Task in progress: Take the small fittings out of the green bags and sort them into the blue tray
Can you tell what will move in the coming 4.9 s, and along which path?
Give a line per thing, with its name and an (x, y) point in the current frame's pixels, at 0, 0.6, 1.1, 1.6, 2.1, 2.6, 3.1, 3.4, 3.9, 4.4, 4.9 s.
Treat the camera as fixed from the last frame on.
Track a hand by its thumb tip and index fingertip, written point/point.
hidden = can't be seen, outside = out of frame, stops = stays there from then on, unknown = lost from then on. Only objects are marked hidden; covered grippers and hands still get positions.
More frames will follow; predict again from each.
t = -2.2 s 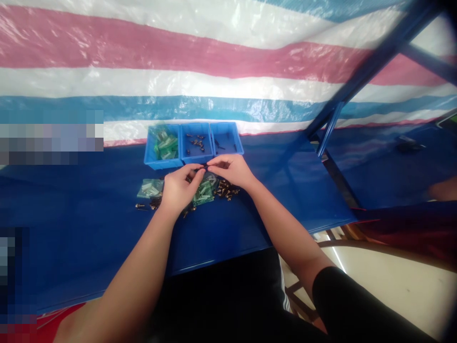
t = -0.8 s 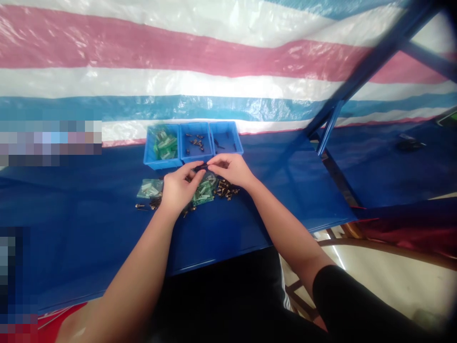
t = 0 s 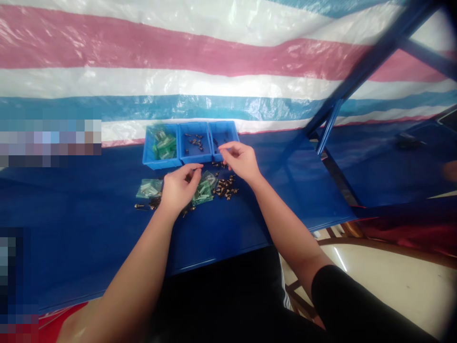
small black and brass fitting: hidden hidden (214, 174) (204, 169) stops
right hand: (221, 153)/(218, 152) (217, 174)/(214, 177) (217, 173)/(214, 175) (208, 174)/(204, 174) (205, 172)/(203, 169) stops

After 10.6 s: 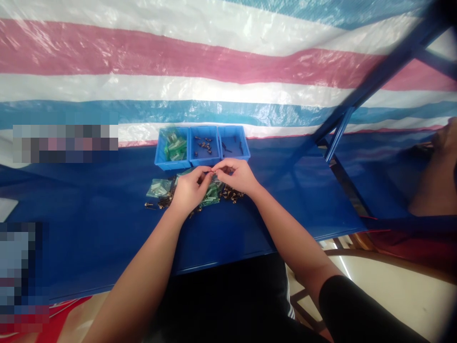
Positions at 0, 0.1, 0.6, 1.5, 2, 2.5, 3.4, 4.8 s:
left hand: (212, 175)/(212, 172) (212, 175)/(212, 172) (210, 173)/(209, 173) (208, 172)/(209, 173) (209, 172)/(210, 175) (211, 175)/(212, 174) (210, 175)/(211, 173) (202, 170)/(205, 173)
right hand: (217, 172)/(212, 172) (217, 173)/(213, 172) (217, 175)/(209, 170) (212, 174)/(210, 170) (213, 174)/(212, 171) (214, 174)/(213, 172) (214, 173)/(210, 170) (216, 189)/(209, 181)

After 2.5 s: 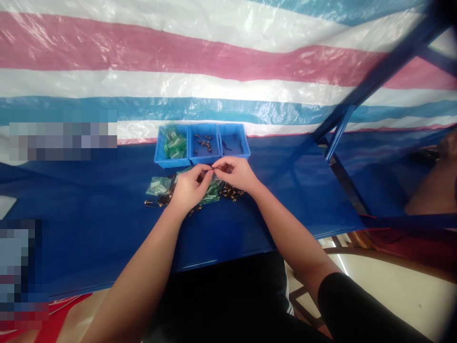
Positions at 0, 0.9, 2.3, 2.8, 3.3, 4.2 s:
left hand: (211, 173)/(212, 172) (210, 172)/(210, 170) (202, 168)/(205, 171) stops
right hand: (214, 172)/(212, 170) (214, 171)/(210, 168) (216, 187)/(209, 179) (215, 186)/(209, 182) (225, 190)/(222, 184) (233, 174)/(221, 173)

